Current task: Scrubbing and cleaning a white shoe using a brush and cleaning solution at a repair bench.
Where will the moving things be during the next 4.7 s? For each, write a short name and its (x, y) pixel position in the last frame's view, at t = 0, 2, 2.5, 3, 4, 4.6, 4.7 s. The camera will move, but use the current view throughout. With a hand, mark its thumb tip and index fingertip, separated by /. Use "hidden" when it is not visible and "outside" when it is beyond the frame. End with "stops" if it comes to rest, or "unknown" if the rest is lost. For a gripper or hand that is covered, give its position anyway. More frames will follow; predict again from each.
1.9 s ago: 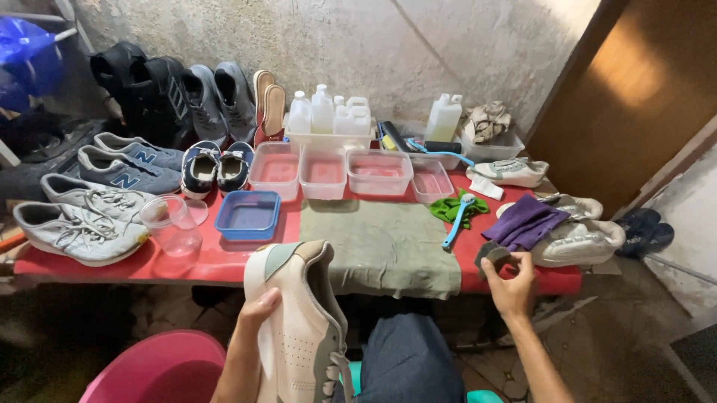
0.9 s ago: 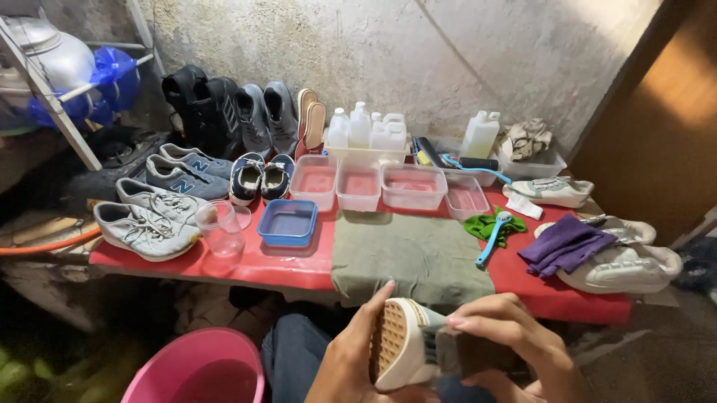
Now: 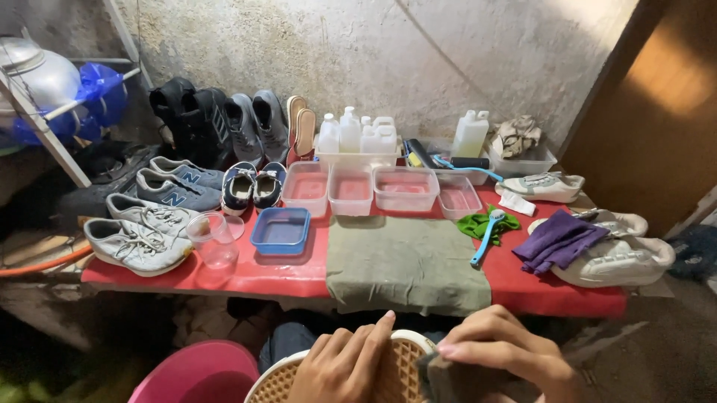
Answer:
white sneaker with green heel and gum sole: (342, 378) (387, 349) (366, 356) (355, 343) (358, 339) (354, 329) (349, 323)
wooden shoe brush with black bristles: (454, 381) hidden (445, 351) (453, 321) (448, 324) (437, 329) (430, 330)
left hand: (386, 357)/(387, 311) (378, 379)/(373, 313) (348, 365)/(374, 313) (331, 307)/(349, 294) (334, 305)/(348, 286) (333, 308)/(339, 285) (332, 309)/(336, 286)

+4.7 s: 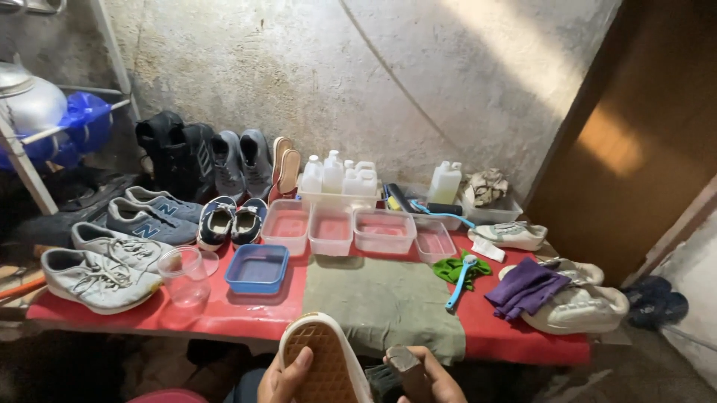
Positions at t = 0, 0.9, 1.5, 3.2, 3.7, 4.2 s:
white sneaker with green heel and gum sole: (323, 367) (322, 373) (343, 384) hidden (379, 344) (383, 368)
wooden shoe brush with black bristles: (403, 375) (387, 387) (403, 378) hidden (420, 374) (438, 363)
left hand: (306, 352)/(311, 327) (316, 368)/(314, 338) (320, 351)/(334, 341) unknown
right hand: (398, 392)/(387, 361) (371, 389)/(364, 366) outside/(359, 361) unknown

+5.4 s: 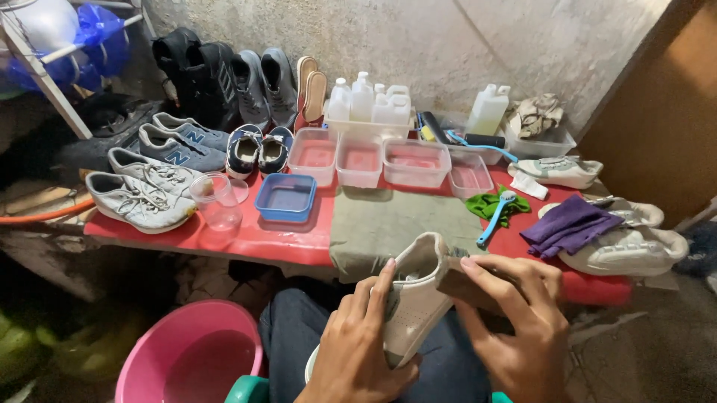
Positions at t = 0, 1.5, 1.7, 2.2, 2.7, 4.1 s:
white sneaker with green heel and gum sole: (410, 308) (405, 301) (406, 302) (406, 294) (405, 290) (426, 308)
wooden shoe brush with black bristles: (473, 289) (476, 295) (482, 286) (473, 304) (486, 293) (539, 306)
left hand: (417, 364)/(391, 260) (408, 358)/(385, 254) (412, 361)/(388, 255) (415, 350)/(378, 245) (412, 347)/(374, 243) (427, 369)/(400, 257)
right hand: (446, 296)/(456, 266) (466, 307)/(457, 276) (465, 299)/(460, 269) (465, 318)/(466, 284) (472, 304)/(477, 264) (506, 315)/(516, 275)

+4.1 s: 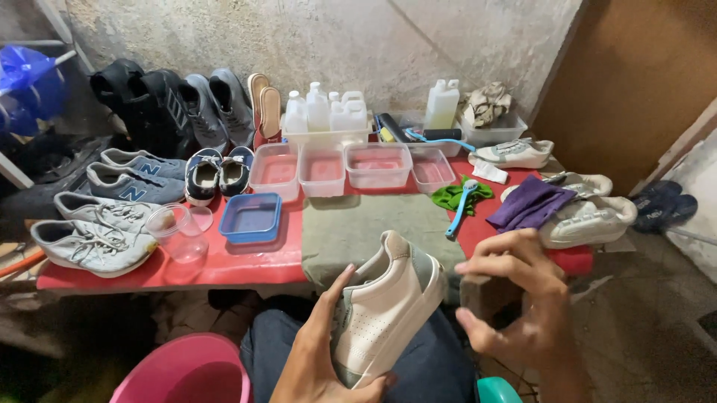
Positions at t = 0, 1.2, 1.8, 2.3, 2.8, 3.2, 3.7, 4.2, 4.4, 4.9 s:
white sneaker with green heel and gum sole: (383, 313) (391, 321) (381, 319) (377, 320) (372, 320) (373, 325) (388, 318) (394, 327) (394, 330) (398, 333)
wooden shoe brush with black bristles: (486, 296) (475, 264) (448, 280) (416, 324) (421, 296) (404, 325) (461, 269) (471, 261) (459, 285) (474, 264)
left hand: (390, 375)/(353, 266) (383, 380)/(366, 278) (385, 377)/(361, 274) (389, 365)/(358, 274) (377, 373)/(354, 277) (386, 364)/(357, 277) (385, 378)/(360, 277) (388, 382)/(375, 283) (387, 387)/(376, 286) (378, 367)/(379, 290)
right hand: (458, 308)/(461, 268) (440, 282)/(454, 254) (413, 301)/(427, 265) (388, 333)/(395, 291) (387, 298)/(403, 267) (378, 332)/(384, 295) (430, 282)/(439, 250) (444, 276)/(446, 252) (446, 297)/(440, 268) (447, 279)/(450, 248)

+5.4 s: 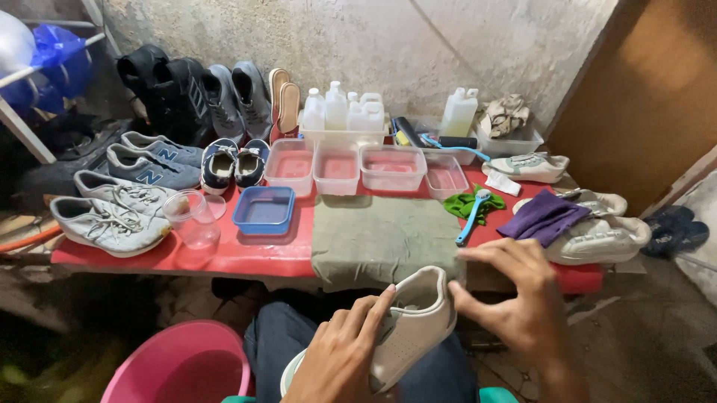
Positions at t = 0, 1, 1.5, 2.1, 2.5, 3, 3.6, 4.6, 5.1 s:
white sneaker with green heel and gum sole: (403, 334) (400, 321) (393, 323) (393, 321) (397, 320) (384, 323) (377, 329) (389, 311) (390, 307)
wooden shoe brush with black bristles: (484, 274) (476, 274) (452, 295) (458, 299) (477, 271) (432, 314) (409, 327) (465, 280) (456, 314)
left hand: (390, 390)/(391, 287) (392, 383)/(377, 279) (391, 380)/(376, 277) (391, 379)/(376, 277) (392, 379)/(376, 277) (392, 376)/(374, 277) (391, 375)/(375, 278) (392, 367)/(368, 266) (399, 363)/(360, 263)
right hand: (451, 292)/(455, 260) (440, 287)/(450, 254) (422, 317)/(426, 278) (432, 314)/(434, 276) (444, 284)/(451, 255) (405, 320)/(411, 284) (384, 328)/(390, 290) (429, 298)/(437, 265) (429, 327)/(432, 287)

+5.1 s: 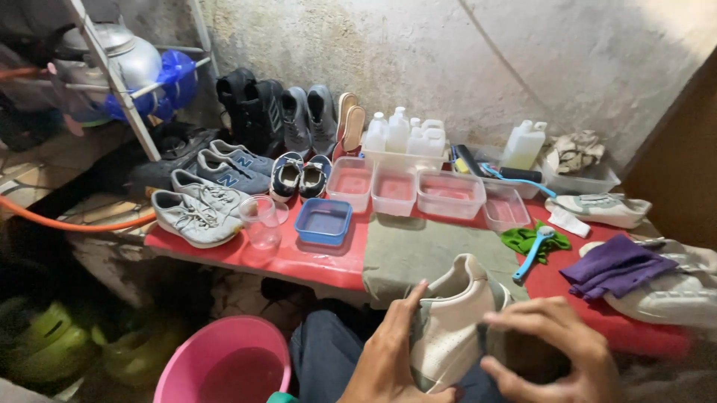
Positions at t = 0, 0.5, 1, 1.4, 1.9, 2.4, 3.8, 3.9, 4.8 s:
white sneaker with green heel and gum sole: (450, 329) (449, 326) (452, 323) (446, 324) (431, 329) (424, 333) (426, 357) (428, 361) (417, 378)
wooden shoe brush with black bristles: (521, 347) (542, 323) (548, 308) (545, 314) (484, 336) (491, 370) (509, 373) (534, 343) (529, 338)
left hand: (456, 387)/(424, 281) (450, 387)/(420, 279) (457, 380)/(431, 277) (444, 363)/(425, 281) (443, 371)/(425, 318) (443, 371)/(413, 301) (436, 386)/(427, 314) (447, 387)/(432, 324) (447, 365)/(455, 352)
right hand: (490, 356)/(498, 315) (511, 330)/(523, 297) (586, 294)/(532, 285) (585, 291)/(519, 280) (496, 329)/(469, 320) (502, 387)/(471, 349) (474, 382)/(479, 343) (486, 354)/(503, 317) (486, 354)/(502, 319)

